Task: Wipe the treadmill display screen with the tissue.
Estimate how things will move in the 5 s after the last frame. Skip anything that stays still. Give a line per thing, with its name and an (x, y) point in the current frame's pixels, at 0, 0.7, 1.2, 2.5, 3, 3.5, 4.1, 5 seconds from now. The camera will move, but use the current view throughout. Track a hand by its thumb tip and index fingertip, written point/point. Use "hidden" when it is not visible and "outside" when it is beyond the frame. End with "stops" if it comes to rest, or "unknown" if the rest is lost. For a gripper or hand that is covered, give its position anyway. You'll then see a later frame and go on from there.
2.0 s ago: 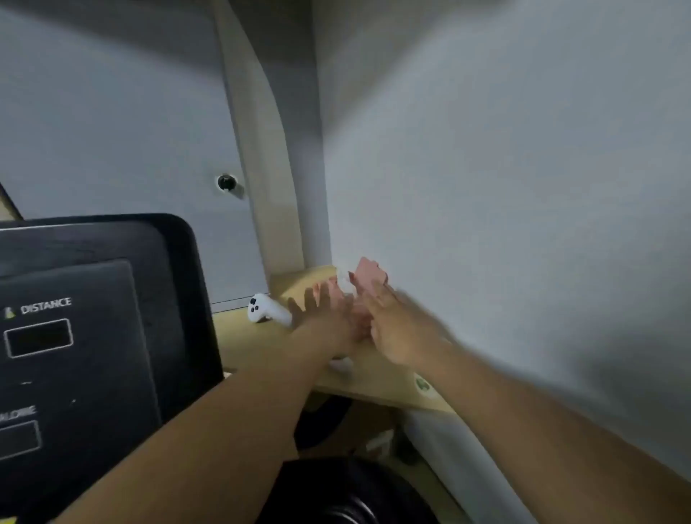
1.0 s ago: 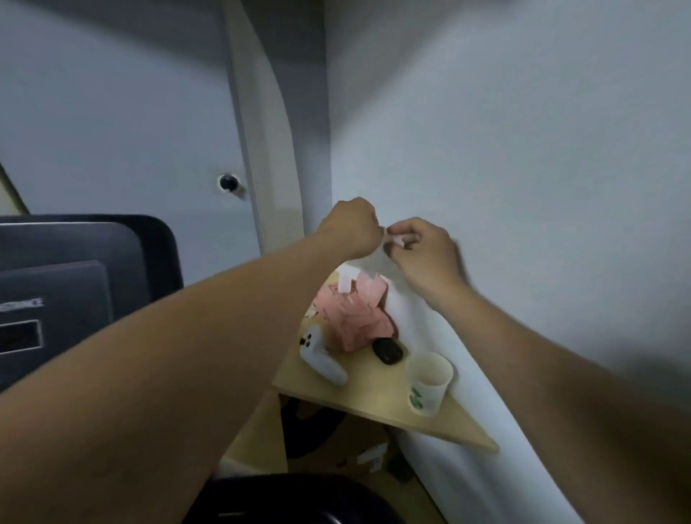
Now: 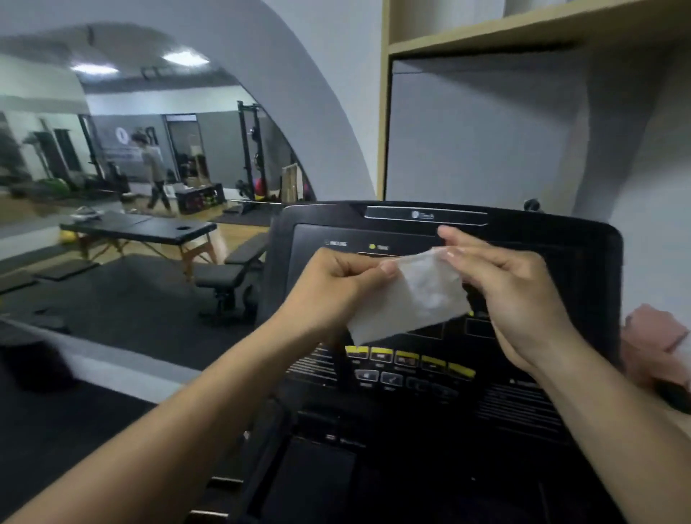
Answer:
white tissue: (412, 295) (245, 313) (279, 297) (286, 275) (298, 220) (291, 212) (290, 199) (330, 199)
left hand: (392, 265)/(407, 272) (251, 279)/(260, 266) (267, 284)/(277, 242) (276, 276)/(289, 267) (291, 232)/(299, 225) (294, 254)/(294, 224) (294, 226)/(291, 196) (328, 239)/(333, 202)
right hand: (445, 254)/(431, 250) (253, 293)/(262, 297) (284, 273)/(320, 270) (295, 273)/(298, 254) (305, 227)/(305, 224) (301, 258)/(309, 225) (299, 231)/(301, 196) (338, 248)/(339, 208)

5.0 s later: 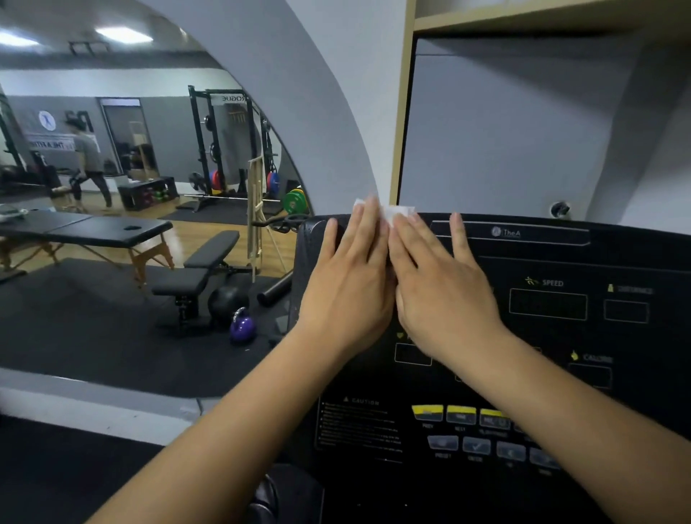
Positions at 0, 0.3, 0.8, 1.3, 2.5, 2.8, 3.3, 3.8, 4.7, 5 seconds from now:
white tissue: (385, 213) (403, 220) (450, 208) (494, 216) (615, 218) (625, 218) (673, 221) outside (674, 287) (652, 264)
left hand: (387, 267)/(385, 215) (416, 283)/(404, 225) (463, 271)/(454, 210) (505, 294)/(504, 232) (610, 269)/(610, 210) (633, 289)/(626, 225) (690, 283)/(672, 219) outside (652, 352)/(637, 298) (636, 333)/(625, 270)
right hand: (399, 277)/(394, 224) (416, 275)/(411, 233) (459, 265)/(458, 215) (504, 280)/(498, 227) (611, 287)/(604, 226) (626, 295)/(618, 243) (663, 294)/(667, 241) outside (681, 363)/(650, 302) (641, 344)/(625, 285)

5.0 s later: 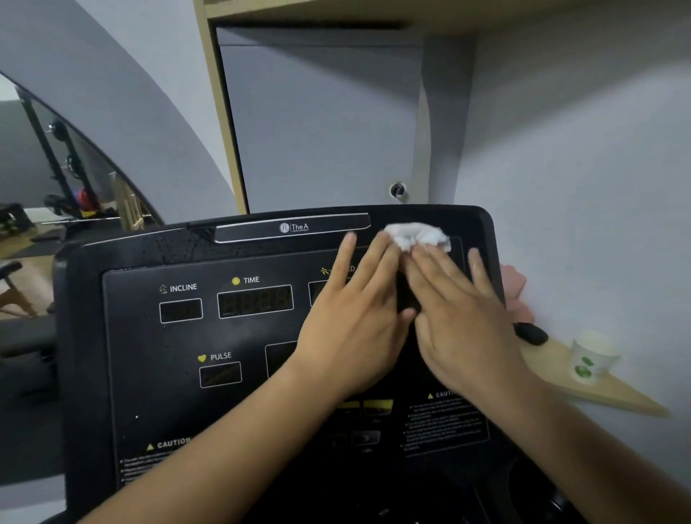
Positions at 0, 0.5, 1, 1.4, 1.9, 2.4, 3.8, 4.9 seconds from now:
white tissue: (416, 237) (355, 269) (261, 262) (212, 262) (125, 256) (76, 228) (83, 266) (196, 329)
left hand: (409, 302)/(397, 245) (331, 327)/(340, 273) (254, 329)/(248, 272) (209, 335)/(198, 274) (121, 307)/(112, 254) (81, 286)/(66, 228) (96, 318)/(65, 260) (206, 404)/(193, 336)
right hand: (419, 310)/(408, 258) (366, 347)/(352, 295) (270, 339)/(260, 288) (221, 342)/(213, 291) (144, 328)/(121, 277) (98, 291)/(64, 232) (116, 345)/(79, 281) (222, 416)/(208, 353)

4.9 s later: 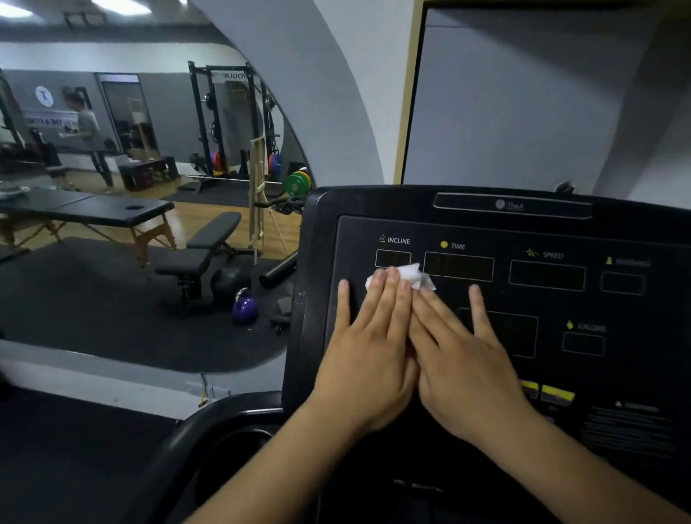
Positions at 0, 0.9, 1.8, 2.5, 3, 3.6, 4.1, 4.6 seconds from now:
white tissue: (405, 278) (531, 259) (663, 253) outside (626, 260) (472, 235) (368, 271) (318, 330)
left hand: (411, 342)/(400, 283) (539, 321)/(527, 262) (657, 325)/(665, 265) (683, 362)/outside (622, 336)/(615, 280) (470, 302)/(463, 243) (366, 334)/(361, 281) (301, 392)/(316, 334)
right hand: (418, 356)/(405, 301) (534, 342)/(522, 283) (678, 319)/(672, 267) outside (641, 330)/(627, 270) (474, 307)/(473, 253) (384, 358)/(375, 294) (349, 408)/(327, 343)

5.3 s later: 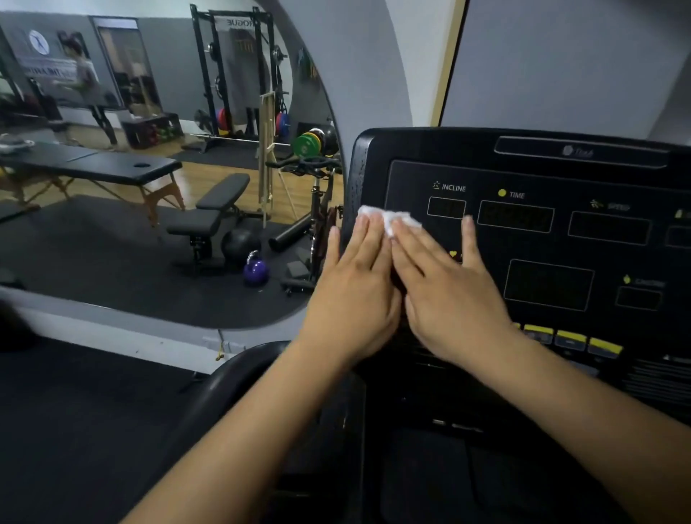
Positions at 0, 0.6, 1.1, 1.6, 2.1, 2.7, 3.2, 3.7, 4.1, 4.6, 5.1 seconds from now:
white tissue: (389, 221) (443, 232) (496, 258) (590, 241) outside outside outside (642, 277) (545, 266) (429, 259) (363, 265)
left hand: (396, 277)/(388, 225) (457, 298)/(448, 241) (508, 326)/(498, 268) (596, 314)/(583, 251) outside outside outside (629, 355)/(626, 292) (540, 343)/(533, 285) (431, 338)/(427, 283) (372, 334)/(361, 289)
right hand: (409, 286)/(397, 238) (456, 311)/(451, 253) (513, 334)/(498, 277) (608, 319)/(589, 258) outside/(688, 249) outside outside (648, 339)/(639, 294) (555, 328)/(548, 282) (447, 316)/(437, 272) (391, 332)/(375, 278)

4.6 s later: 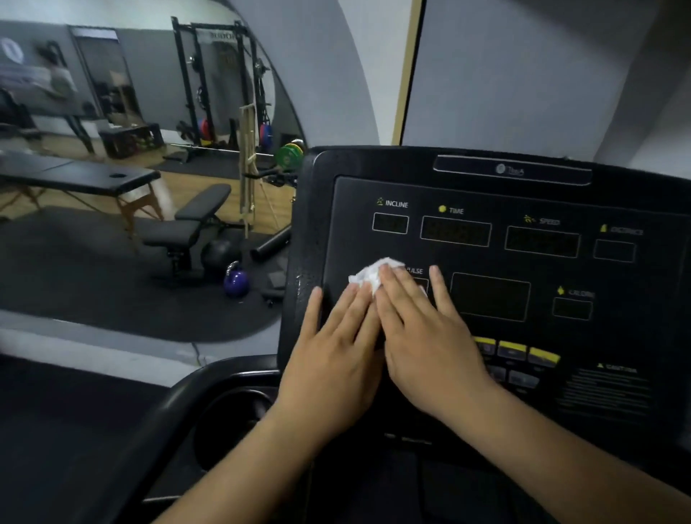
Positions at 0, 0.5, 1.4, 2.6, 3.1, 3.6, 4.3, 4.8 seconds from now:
white tissue: (375, 273) (311, 280) (334, 154) (324, 295) (342, 350) (369, 361) (414, 292) (458, 292)
left hand: (376, 352)/(374, 297) (318, 350)/(310, 304) (299, 193)/(327, 167) (282, 345)/(310, 294) (315, 420)/(330, 351) (345, 437)/(363, 370) (390, 349)/(397, 300) (433, 349)/(439, 298)
right hand: (390, 330)/(384, 285) (338, 347)/(325, 292) (352, 219)/(331, 158) (356, 348)/(326, 299) (332, 422)/(342, 368) (364, 433)/(373, 374) (403, 349)/(418, 303) (459, 359)/(460, 305)

